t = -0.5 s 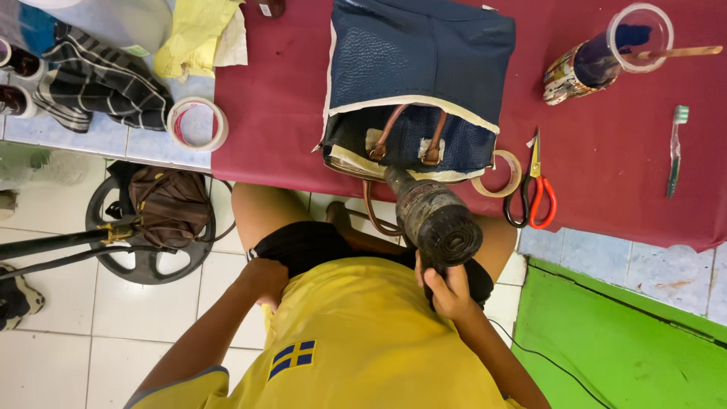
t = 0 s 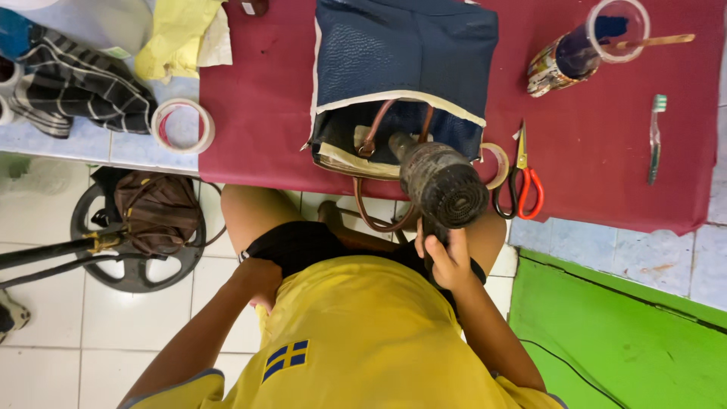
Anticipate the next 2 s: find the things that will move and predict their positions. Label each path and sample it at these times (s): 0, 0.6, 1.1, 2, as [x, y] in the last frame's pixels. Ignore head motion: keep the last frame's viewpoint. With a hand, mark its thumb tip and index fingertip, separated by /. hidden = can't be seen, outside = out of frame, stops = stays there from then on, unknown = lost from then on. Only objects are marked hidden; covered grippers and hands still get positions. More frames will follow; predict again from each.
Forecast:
worn black hair dryer: [441, 187] [535, 205] [527, 181] [451, 204]
right hand: [434, 246]/[433, 207] [509, 269]/[502, 251] [506, 248]/[501, 232] [449, 264]/[448, 223]

